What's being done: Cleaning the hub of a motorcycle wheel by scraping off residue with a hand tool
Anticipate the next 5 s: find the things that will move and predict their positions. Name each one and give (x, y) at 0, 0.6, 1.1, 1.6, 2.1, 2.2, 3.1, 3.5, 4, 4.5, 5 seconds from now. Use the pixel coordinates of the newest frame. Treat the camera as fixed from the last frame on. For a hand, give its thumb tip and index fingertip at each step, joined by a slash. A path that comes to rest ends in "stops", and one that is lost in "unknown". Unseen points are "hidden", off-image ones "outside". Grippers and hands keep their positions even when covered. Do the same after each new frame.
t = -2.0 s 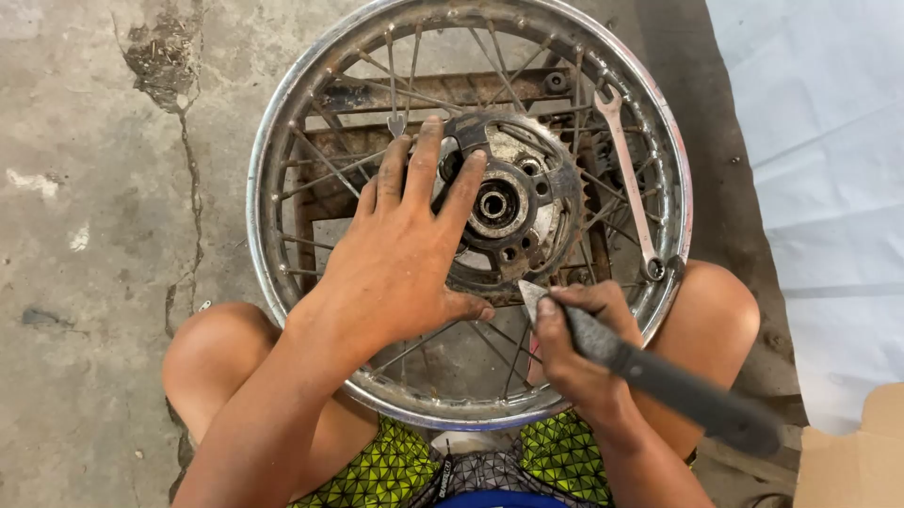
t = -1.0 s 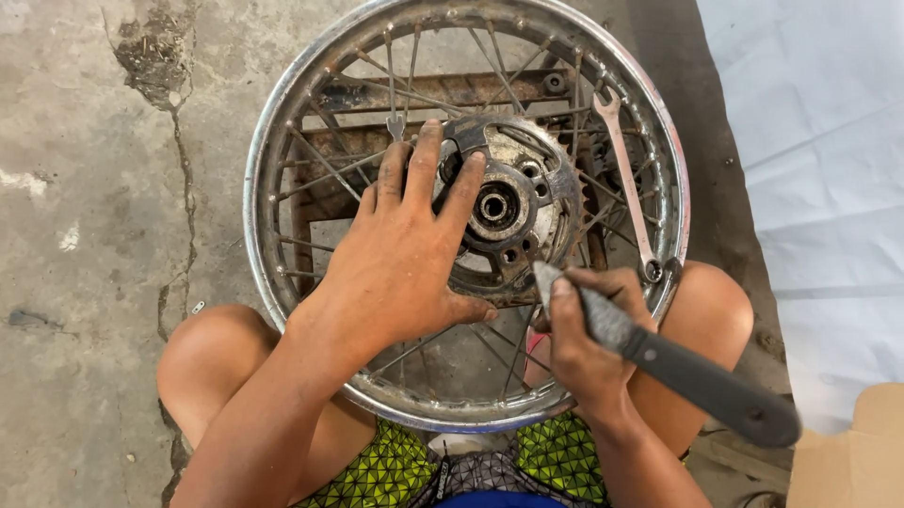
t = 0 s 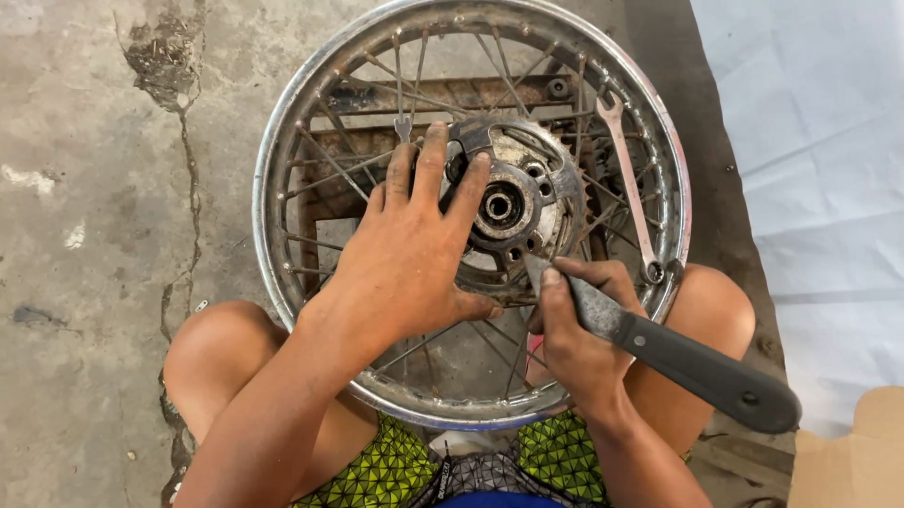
black-handled metal scraper: (653, 343) (550, 397) (557, 397) (566, 393) (567, 399) (574, 393) (580, 396) (549, 409) (551, 415) (548, 396) (637, 396)
right hand: (547, 280)/(561, 272) (508, 337)/(505, 305) (517, 350)/(524, 303) (524, 325)/(523, 300) (523, 341)/(526, 304) (528, 328)/(532, 289) (537, 332)/(545, 287) (517, 345)/(513, 313) (522, 333)/(521, 305) (517, 324)/(521, 290) (563, 307)/(571, 281)

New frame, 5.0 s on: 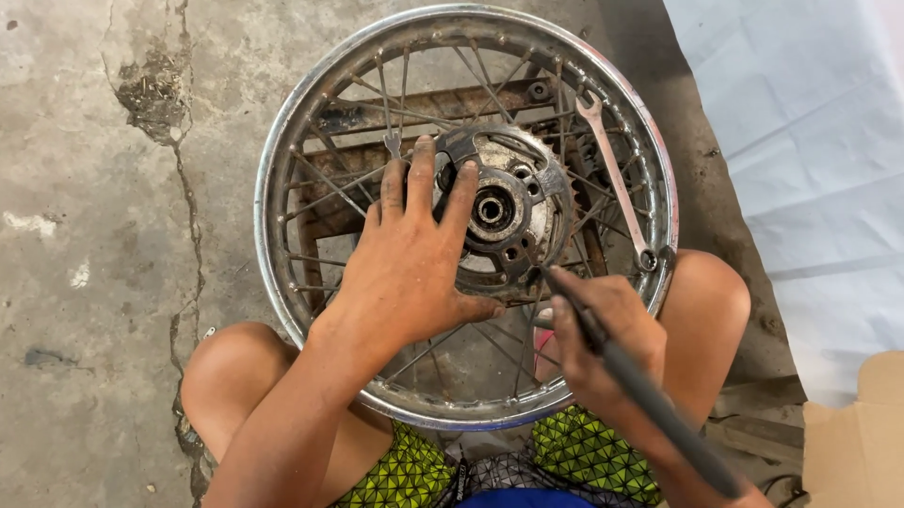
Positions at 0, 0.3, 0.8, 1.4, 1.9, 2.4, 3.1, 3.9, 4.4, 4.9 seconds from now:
black-handled metal scraper: (633, 378) (665, 326) (660, 327) (658, 329) (662, 296) (642, 271) (660, 256) (672, 258) (671, 262) (663, 260)
right hand: (555, 299)/(559, 273) (572, 287)/(563, 263) (566, 290)/(559, 268) (561, 294)/(555, 274) (564, 288)/(548, 264) (559, 278)/(543, 263) (562, 269)/(543, 261) (565, 268)/(550, 261) (561, 271)/(545, 262) (554, 273)/(540, 266)

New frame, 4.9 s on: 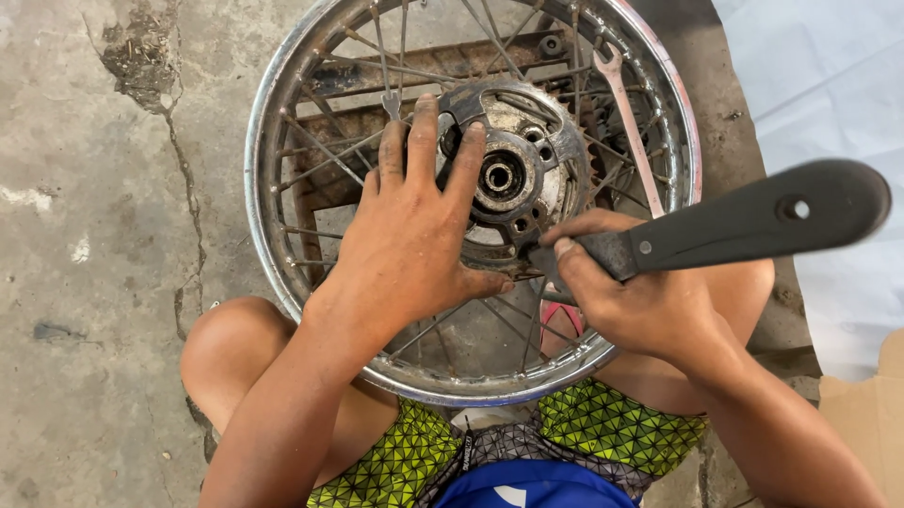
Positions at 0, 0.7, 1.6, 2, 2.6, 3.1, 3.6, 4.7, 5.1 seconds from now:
black-handled metal scraper: (689, 237) (688, 248) (665, 326) (722, 236) (636, 89) (599, 78) (587, 88) (627, 85) (674, 85)
right hand: (565, 251)/(549, 243) (569, 256)/(549, 246) (570, 270)/(579, 244) (597, 239)/(592, 198) (562, 200)/(560, 179) (560, 185)/(569, 181) (541, 198)/(563, 190) (567, 194)/(573, 175) (587, 176)/(589, 160)

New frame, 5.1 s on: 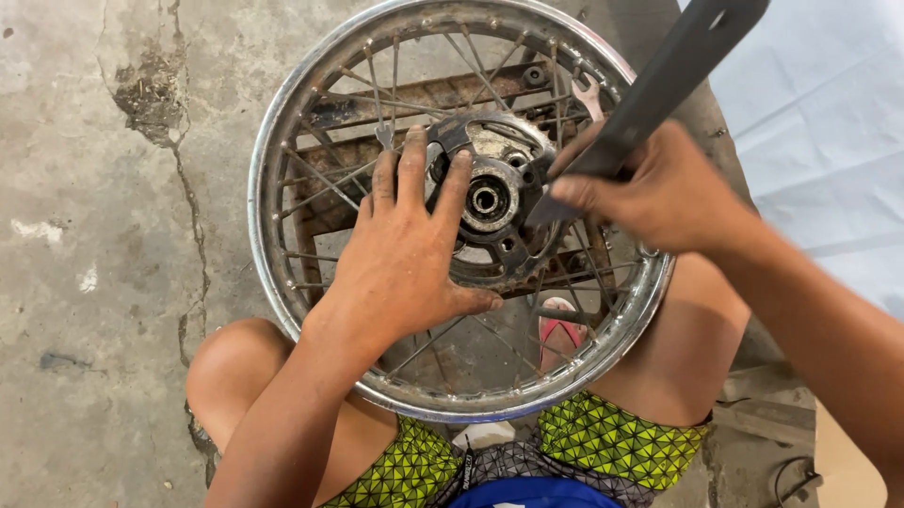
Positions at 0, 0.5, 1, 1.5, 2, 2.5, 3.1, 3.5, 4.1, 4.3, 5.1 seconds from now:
black-handled metal scraper: (636, 116) (739, 212) (697, 176) (641, 113) (590, 133) (665, 179) (736, 239) (794, 263) (744, 264) (713, 289) (707, 254)
left hand: (494, 304)/(462, 151) (490, 227)/(453, 156) (479, 239)/(457, 146) (482, 235)/(469, 141) (489, 234)/(465, 143) (484, 230)/(464, 140) (483, 230)/(425, 129) (497, 241)/(433, 122) stops
right hand: (562, 198)/(564, 183) (652, 241)/(649, 196) (608, 217)/(611, 205) (590, 175)/(585, 167) (566, 200)/(562, 209) (588, 231)/(575, 228) (655, 224)/(676, 210) (768, 237)/(725, 219) (662, 265)/(672, 227) (641, 264)/(647, 241) (653, 255)/(657, 234)

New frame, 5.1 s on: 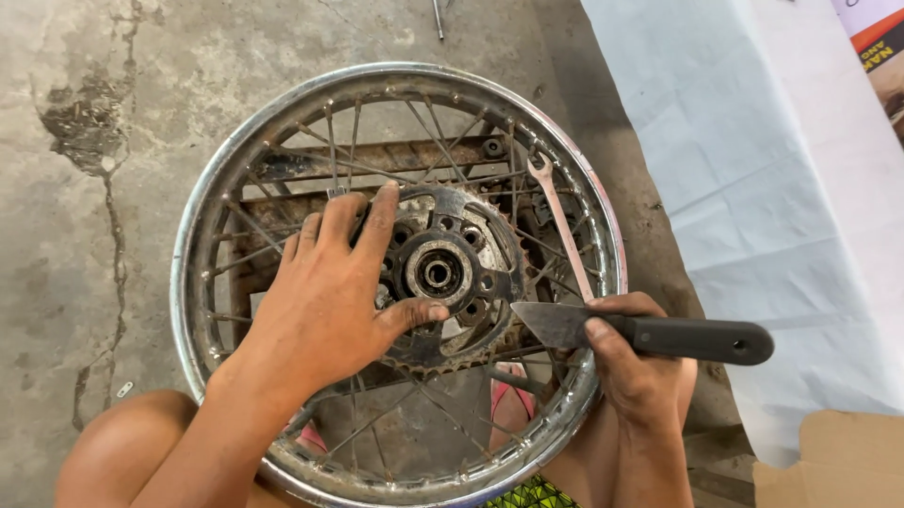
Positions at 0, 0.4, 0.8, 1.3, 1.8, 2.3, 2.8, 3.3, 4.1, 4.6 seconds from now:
black-handled metal scraper: (643, 334) (643, 337) (646, 339) (635, 336) (627, 352) (622, 351) (629, 352) (633, 347) (624, 359) (628, 358)
right hand: (594, 331)/(598, 311) (592, 324)/(601, 311) (588, 332)/(599, 316) (559, 331)/(564, 303) (573, 328)/(585, 313) (550, 356)/(558, 338) (558, 327)/(572, 321) (569, 325)/(580, 311) (555, 328)/(569, 321) (565, 324)/(580, 315)

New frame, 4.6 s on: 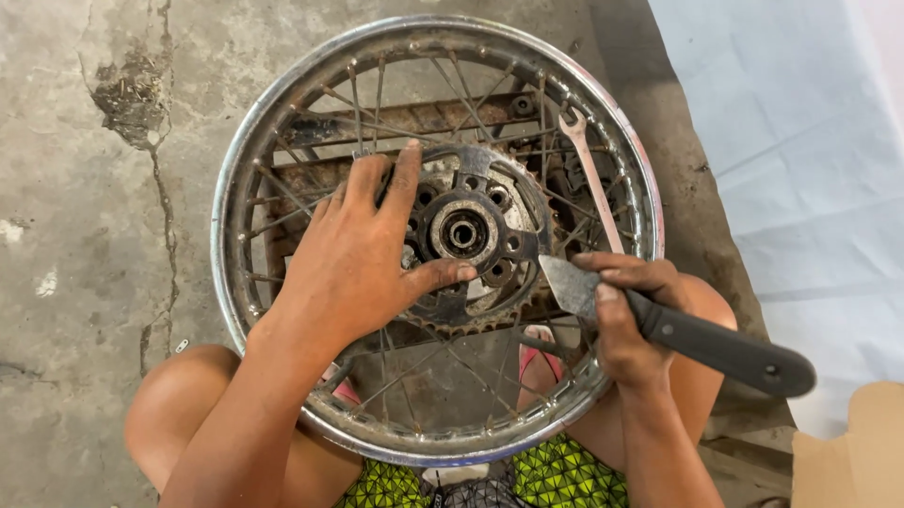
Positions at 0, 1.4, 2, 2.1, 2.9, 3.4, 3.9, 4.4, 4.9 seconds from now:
black-handled metal scraper: (670, 329) (654, 356) (652, 383) (660, 370) (627, 374) (585, 413) (588, 425) (586, 423) (618, 394)
left hand: (474, 271)/(409, 145) (475, 269)/(399, 146) (474, 261)/(396, 144) (469, 261)/(395, 145) (466, 262)/(392, 144) (454, 265)/(405, 153) (458, 266)/(400, 158) stops
right hand: (601, 294)/(617, 283) (585, 313)/(601, 307) (577, 339)/(589, 327) (598, 322)/(604, 312) (567, 323)/(579, 313) (524, 359)/(537, 351) (535, 361)/(549, 364) (537, 354)/(554, 360) (576, 325)/(585, 327)

